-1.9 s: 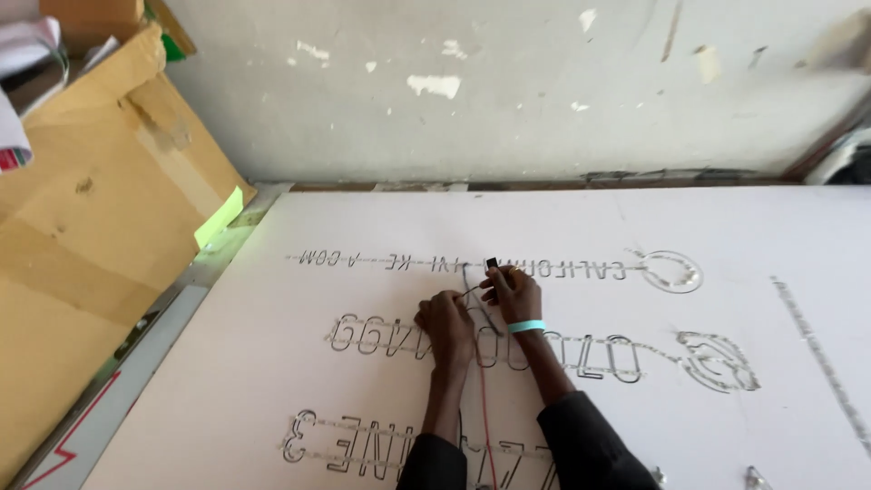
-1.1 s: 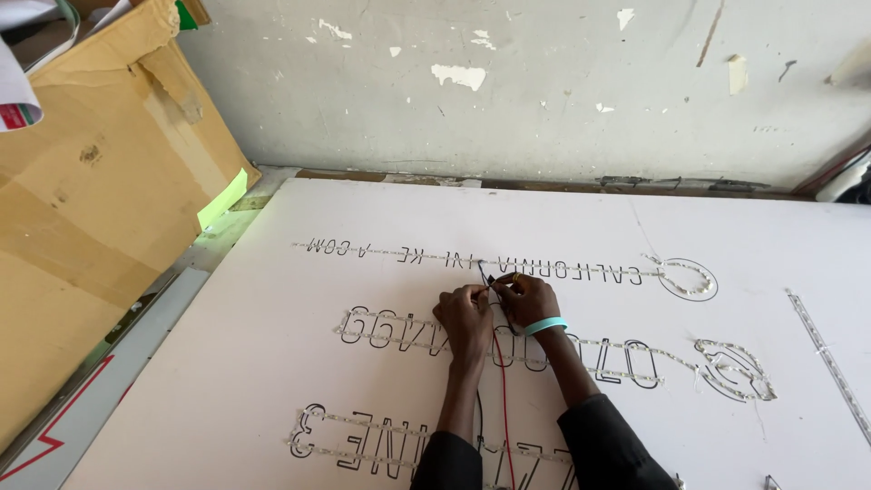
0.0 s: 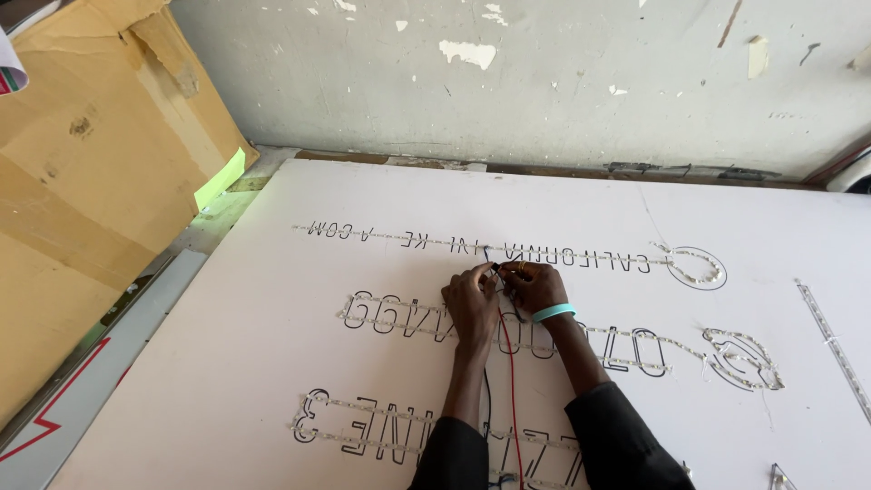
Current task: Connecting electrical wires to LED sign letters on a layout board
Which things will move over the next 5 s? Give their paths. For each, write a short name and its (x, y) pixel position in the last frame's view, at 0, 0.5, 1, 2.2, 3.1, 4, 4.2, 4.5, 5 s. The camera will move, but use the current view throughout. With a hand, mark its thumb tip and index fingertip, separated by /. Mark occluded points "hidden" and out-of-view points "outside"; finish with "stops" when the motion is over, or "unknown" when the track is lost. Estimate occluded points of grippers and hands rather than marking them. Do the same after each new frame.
red wire: (512, 369) (512, 371) (512, 372) (520, 360) (514, 362) (515, 358) (513, 359) (514, 361) (519, 348)
black wire: (489, 395) (488, 396) (491, 398) (499, 392) (487, 388) (489, 383) (489, 384) (493, 387) (506, 379)
left hand: (494, 276)/(491, 265) (493, 276)/(494, 272) (507, 288)/(500, 278) (505, 283)/(501, 278) (495, 281)/(501, 273) (493, 277)/(500, 271) (508, 281)/(478, 247) (497, 278)/(468, 242) (501, 279)/(469, 243)
right hand: (504, 275)/(503, 269) (497, 274)/(500, 273) (502, 279)/(506, 279) (496, 258)/(512, 269) (501, 264)/(504, 257) (493, 268)/(497, 266) (490, 264)/(495, 260) (487, 263)/(489, 258) (488, 259)/(485, 258)

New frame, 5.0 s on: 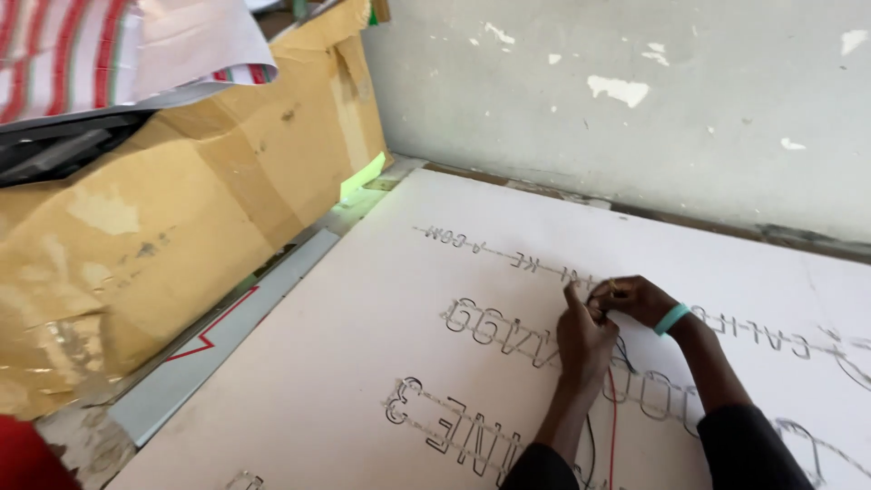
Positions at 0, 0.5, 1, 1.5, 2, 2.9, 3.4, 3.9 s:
black wire: (591, 433) (584, 431) (577, 436) (571, 441) (571, 437) (569, 427) (574, 424) (583, 426)
left hand: (606, 325)/(578, 281) (605, 322)/(592, 301) (600, 315)/(598, 316) (599, 309)/(596, 312) (601, 311)/(599, 307) (608, 313)/(600, 312) (617, 314)/(607, 319) (605, 314)/(603, 311)
right hand: (593, 303)/(588, 301) (588, 300)/(584, 295) (594, 287)/(583, 278) (617, 296)/(610, 300) (605, 298)/(598, 300) (610, 310)/(604, 314) (610, 310)/(612, 312) (615, 316)/(623, 322)

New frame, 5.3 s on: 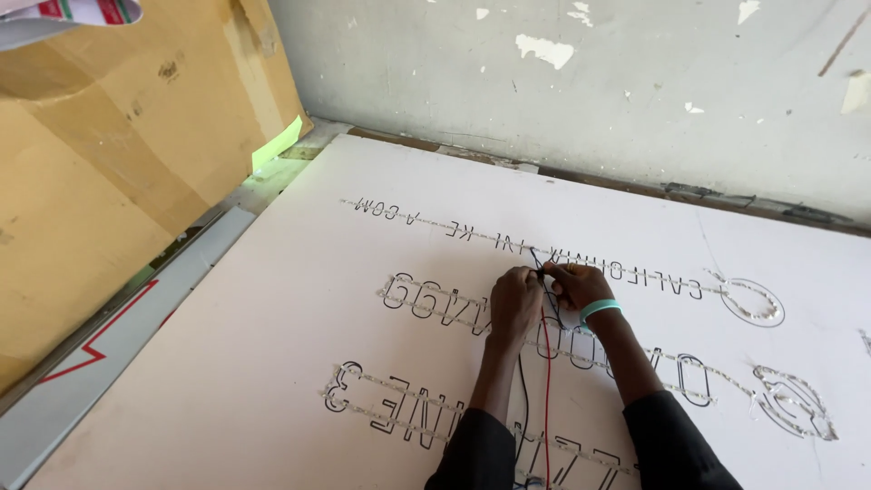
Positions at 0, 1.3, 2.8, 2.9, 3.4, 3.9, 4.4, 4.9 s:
red wire: (548, 361) (539, 365) (540, 363) (543, 362) (543, 366) (543, 366) (540, 368) (523, 365)
black wire: (525, 388) (513, 390) (517, 388) (519, 387) (519, 391) (521, 402) (520, 397) (503, 384)
right hand: (545, 264)/(547, 274) (542, 271)/(536, 277) (561, 263)/(559, 262) (548, 277)/(549, 266) (533, 258)/(541, 273) (533, 267)/(537, 266) (533, 267)/(536, 265) (533, 251)/(537, 248)

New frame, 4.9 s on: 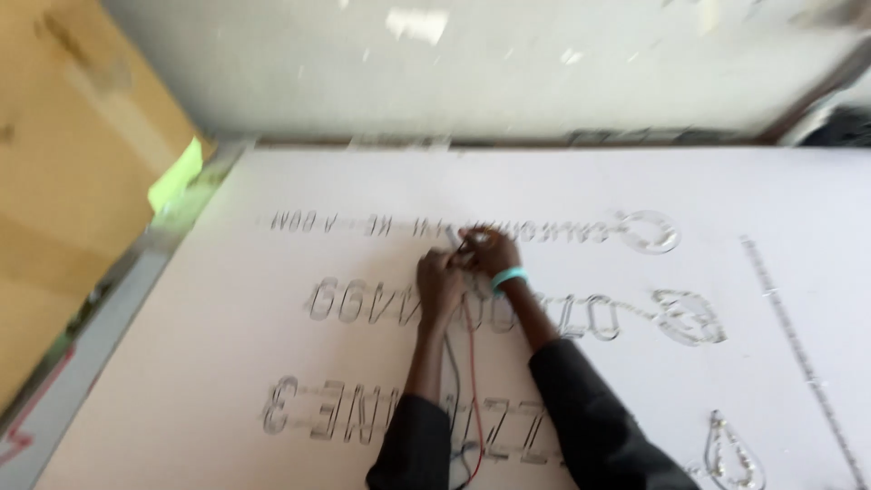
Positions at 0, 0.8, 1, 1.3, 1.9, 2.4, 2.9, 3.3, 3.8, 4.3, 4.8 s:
red wire: (472, 347) (482, 366) stops
right hand: (463, 234)/(469, 230) outside outside outside outside outside outside outside outside outside outside

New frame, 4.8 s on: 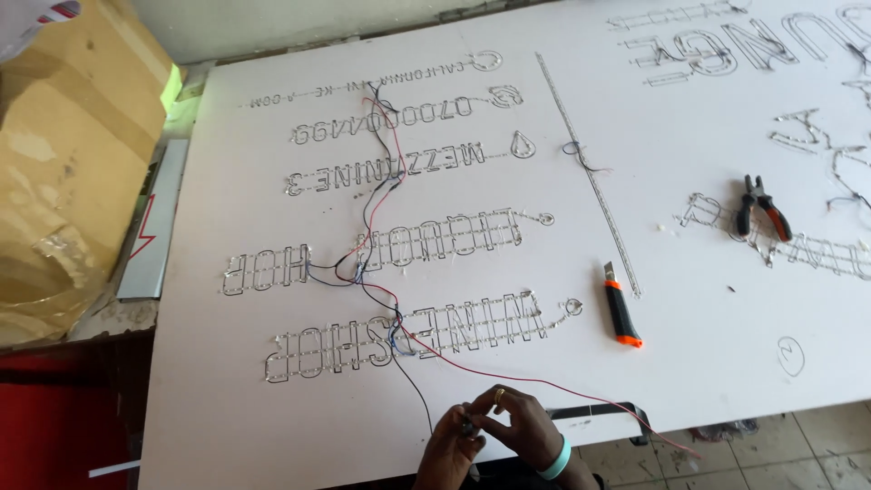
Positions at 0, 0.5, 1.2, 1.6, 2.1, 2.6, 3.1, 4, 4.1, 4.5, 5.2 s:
piece of black electrical tape: (467, 423) (482, 417) (479, 413) (475, 404) (478, 396) (436, 224) (409, 111) (397, 97) stops
left hand: (461, 410)/(467, 415) (477, 410)/(478, 397) (473, 406)/(476, 412) (469, 403)/(473, 409) (453, 391)/(481, 394) (446, 282)/(449, 287) (394, 127)/(386, 122) (396, 105)/(392, 103) (398, 108)/(390, 102) (400, 111)/(389, 104) (391, 106)/(388, 101)
right hand: (471, 416)/(472, 412) (492, 406)/(497, 414) (484, 408)/(487, 411) (471, 414)/(475, 411) (477, 399)/(488, 413) (444, 291)/(451, 291) (407, 114)/(411, 124) (387, 91)/(393, 96) stops

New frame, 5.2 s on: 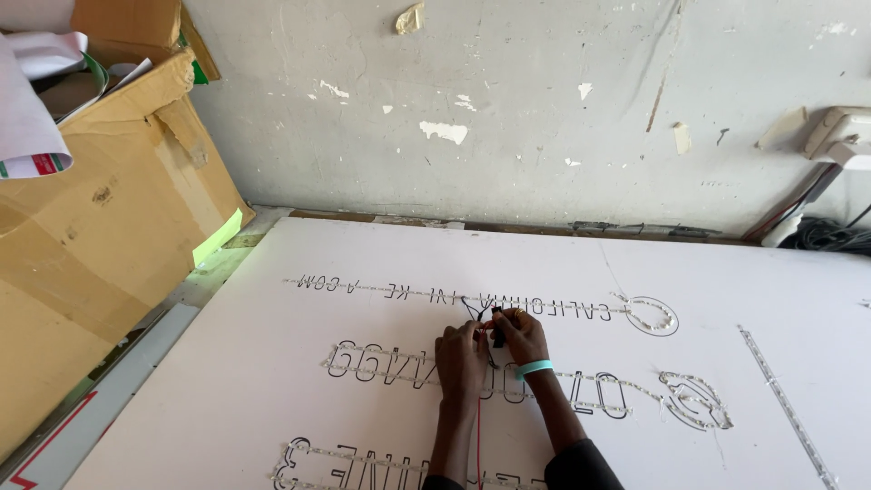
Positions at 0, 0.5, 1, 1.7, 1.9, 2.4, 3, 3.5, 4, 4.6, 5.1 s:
piece of black electrical tape: (498, 329) (493, 327) (485, 329) (478, 330) (478, 327) (485, 337) (497, 344) (490, 334) stops
red wire: (479, 408) (474, 406) (478, 404) (477, 429) (482, 408) (476, 412) (481, 444) (485, 425) (486, 421) (486, 408) (479, 408)
right hand: (488, 312)/(488, 318) (486, 309)/(484, 317) (484, 323)/(483, 321) (476, 326)/(480, 323) (479, 326)/(482, 323) (486, 330)/(488, 329) (515, 333)/(496, 319) (495, 328)/(504, 329) (492, 325)/(501, 334) (490, 320)/(496, 318) (504, 323)/(485, 315)

